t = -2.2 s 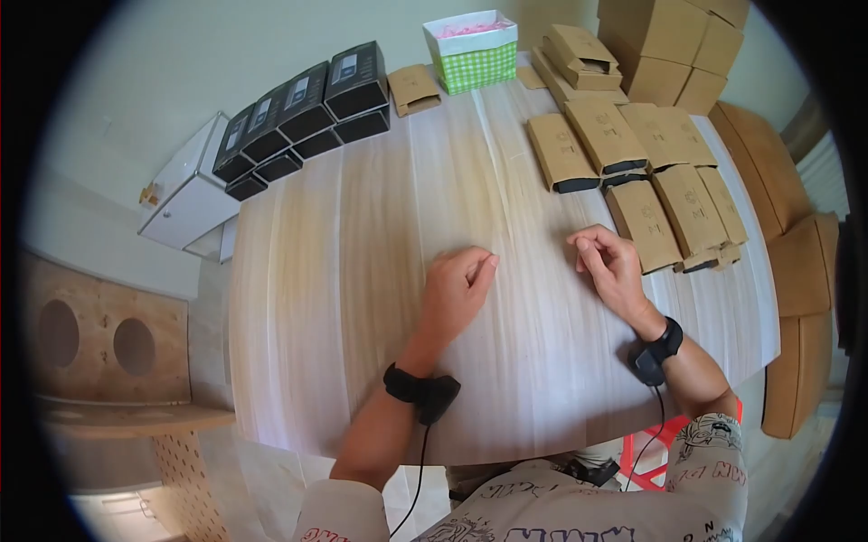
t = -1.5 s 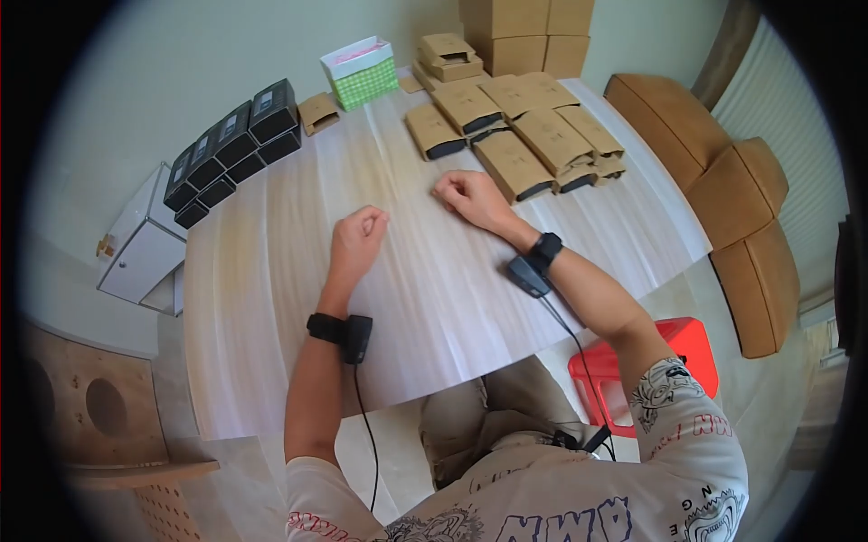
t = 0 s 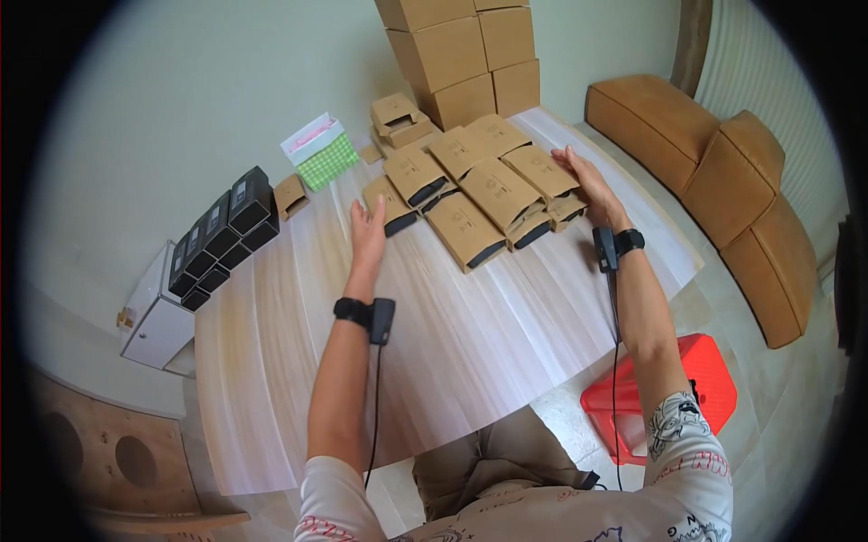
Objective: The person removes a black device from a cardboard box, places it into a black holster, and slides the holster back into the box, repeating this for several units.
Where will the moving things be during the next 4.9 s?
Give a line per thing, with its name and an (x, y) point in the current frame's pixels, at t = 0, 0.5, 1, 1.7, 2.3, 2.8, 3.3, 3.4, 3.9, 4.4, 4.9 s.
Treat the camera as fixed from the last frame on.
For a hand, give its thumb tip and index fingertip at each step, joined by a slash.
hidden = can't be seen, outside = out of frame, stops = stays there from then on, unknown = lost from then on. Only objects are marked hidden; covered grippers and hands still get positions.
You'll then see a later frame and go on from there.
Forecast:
brown cardboard sleeve box: (498, 133) (498, 133) (517, 124) (526, 109) (466, 233) (467, 226) (462, 230) (467, 227) (454, 231) (416, 252) (337, 300)
cardboard box with white label: hidden hidden hidden hidden (529, 138) (525, 135) (561, 121) (572, 115) (545, 154) (476, 208) (441, 234)
left hand: (379, 198)/(360, 198) (430, 195)/(396, 188) (431, 193)/(400, 189) (427, 193)/(399, 188) (435, 203)/(407, 199) (452, 206)/(408, 192) (426, 200)/(402, 196) (425, 196)/(404, 190) (419, 209)/(401, 205) (416, 240)/(393, 234) (328, 290)/(301, 284)
right hand: (568, 144)/(552, 155) (576, 141)/(560, 148) (534, 124)/(538, 133) (556, 110)/(548, 113) (489, 186)/(496, 176) (536, 146)/(550, 152) (580, 121)/(577, 131) (590, 118)/(584, 126) (578, 150)/(567, 160) (506, 199)/(509, 200) (455, 274)/(439, 252)

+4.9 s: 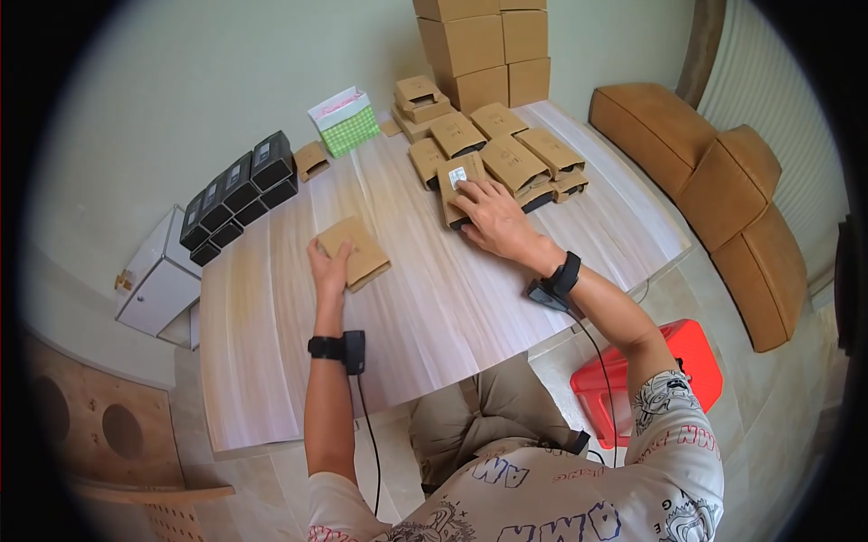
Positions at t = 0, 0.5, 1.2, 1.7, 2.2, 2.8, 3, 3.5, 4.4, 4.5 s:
cardboard box with white label: (462, 186) (448, 197) (469, 187) (474, 193) (464, 190) (453, 197) (450, 211) (450, 233) (521, 138) (521, 138)
left hand: (347, 240)/(320, 236) (457, 195)/(426, 183) (468, 167)/(431, 166) (460, 159)/(431, 159) (453, 151)/(425, 156) (448, 173)/(419, 177) (433, 187)/(417, 183) (393, 231)/(393, 221) (326, 253)/(308, 240) (335, 254)/(318, 240)
right hand: (470, 225)/(458, 205) (547, 143)/(551, 125) (558, 146)/(554, 144) (558, 146)/(554, 144) (558, 145)/(555, 145) (587, 130)/(582, 136) (581, 122)/(577, 121) (481, 235)/(476, 213) (509, 181)/(516, 169) (456, 234)/(459, 221)

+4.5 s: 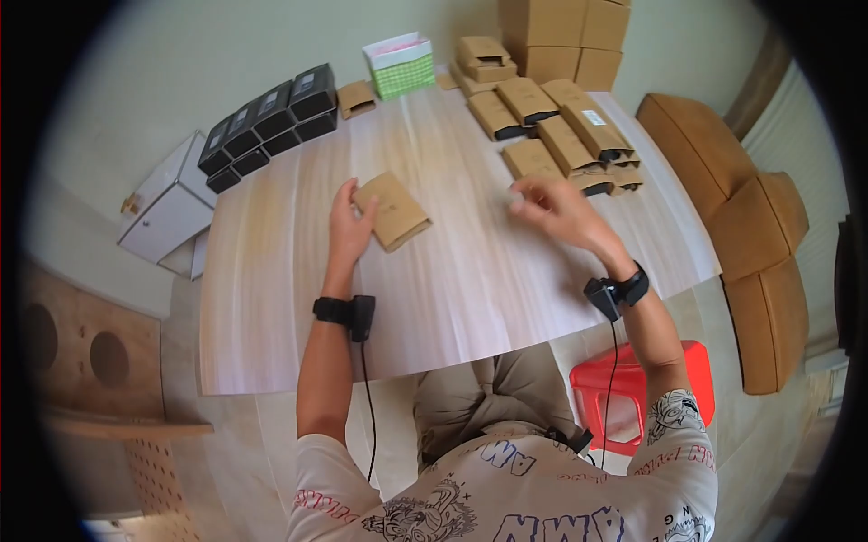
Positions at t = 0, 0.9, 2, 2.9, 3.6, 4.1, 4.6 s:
brown cardboard sleeve box: (393, 210) (410, 203) (442, 227) (617, 226) (610, 208) stops
brown cardboard sleeve box: (526, 99) (526, 99) (526, 99) (526, 99) (526, 99) (521, 96) (439, 173)
left hand: (373, 199)/(356, 181) (430, 242)/(401, 182) (435, 256)/(432, 193) (418, 223)/(404, 187) (419, 229)/(408, 200) (410, 219)/(402, 198) (422, 215)/(387, 169)
right hand: (519, 204)/(520, 190) (479, 186)/(469, 172) (463, 206)/(467, 189) (641, 212)/(649, 198) (628, 225)/(635, 200) (507, 111)/(532, 86) (465, 188)/(452, 129)

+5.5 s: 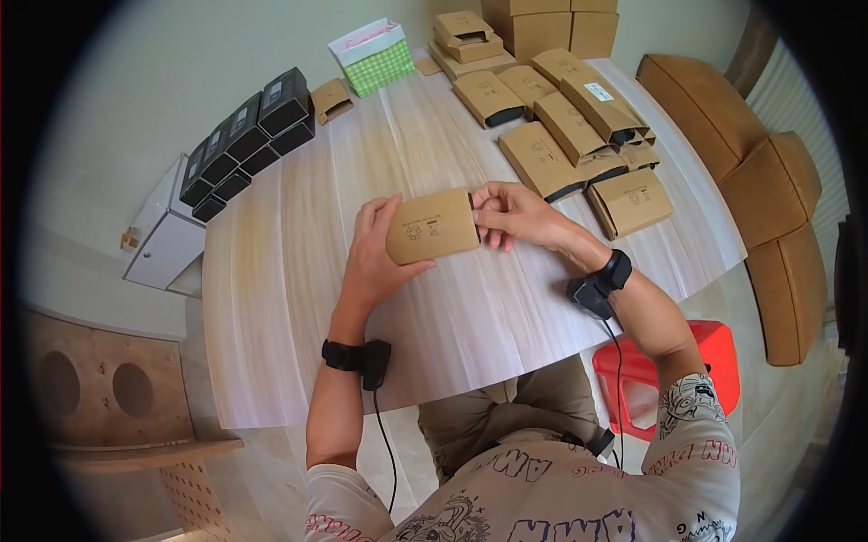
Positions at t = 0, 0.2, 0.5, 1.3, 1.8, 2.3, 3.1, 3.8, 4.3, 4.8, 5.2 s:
brown cardboard sleeve box: (431, 226) (430, 230) (419, 227) (413, 231) (348, 219) (319, 207) (305, 182) (308, 167) stops
black holster pouch: (472, 211) (467, 222) (465, 217) (460, 224) (450, 205) (371, 146) (358, 137) (372, 124) (379, 128) stops
left hand: (428, 262)/(400, 197) (429, 265)/(406, 200) (422, 262)/(394, 201) (417, 265)/(391, 202) (357, 246)/(331, 205) (321, 233)/(308, 208) (316, 226)/(276, 219) (321, 228)/(291, 217) (326, 228)/(300, 214) (352, 223)/(342, 209) (368, 228)/(363, 211)
right hand: (469, 216)/(470, 214) (463, 224)/(476, 231) (466, 212)/(477, 219) (460, 216)/(462, 212) (472, 202)/(483, 187) (365, 174)/(378, 137) (320, 196)/(306, 169) (365, 146)/(376, 118) (415, 171)/(417, 129) (489, 166)/(481, 146) (512, 180)/(515, 137)

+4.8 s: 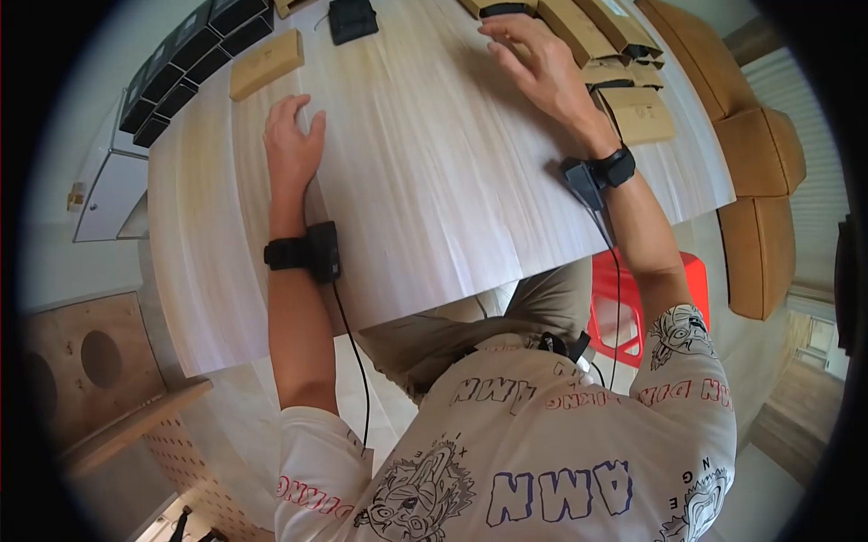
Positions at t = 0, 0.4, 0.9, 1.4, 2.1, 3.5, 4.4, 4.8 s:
brown cardboard sleeve box: (538, 57) (536, 57) (442, 112) (405, 107) (319, 110) (273, 72) stops
black holster pouch: hidden hidden hidden (449, 88) (461, 66) outside stops
left hand: (317, 113)/(305, 98) (337, 116)/(332, 97) (416, 143)/(389, 76) (396, 147)/(377, 75) (314, 148)/(284, 90) (282, 103)/(225, 86) (342, 108)/(330, 98) (287, 92)/(268, 93)
right hand: (495, 48)/(487, 26) (510, 71)/(520, 28) (469, 102)/(457, 54) (451, 96)/(446, 88) (482, 86)/(491, 41) (416, 60)/(411, 10) (469, 77)/(461, 76) (475, 53)/(468, 45)

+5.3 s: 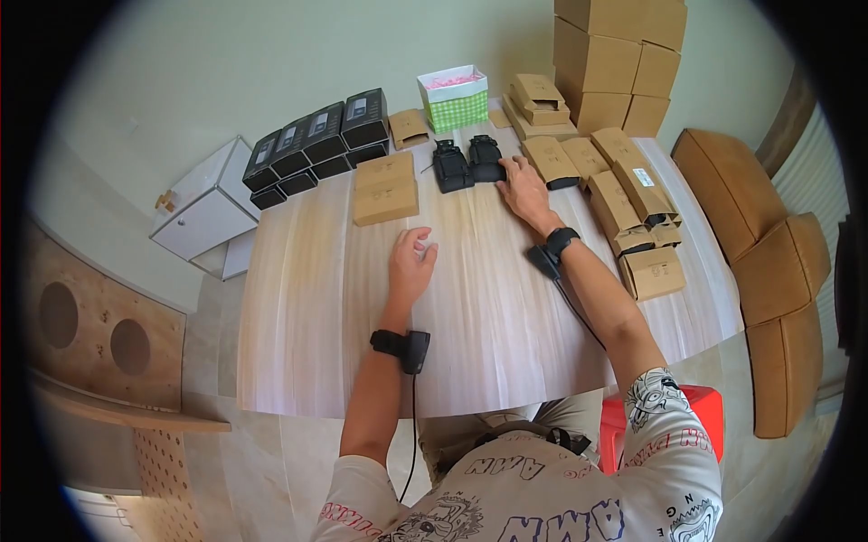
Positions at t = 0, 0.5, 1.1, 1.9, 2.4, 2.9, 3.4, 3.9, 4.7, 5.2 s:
left hand: (433, 247)/(428, 231) (433, 245)/(429, 229) (425, 244)/(421, 228) (431, 244)/(428, 229) (429, 242)/(426, 232) (434, 240)/(428, 228) (437, 240)/(431, 223) (433, 241)/(427, 223) (437, 242)/(429, 226) (471, 232)/(471, 221)
right hand: (500, 183)/(505, 158) (498, 178)/(494, 154) (504, 235)/(506, 222) (507, 229)/(506, 215) stops

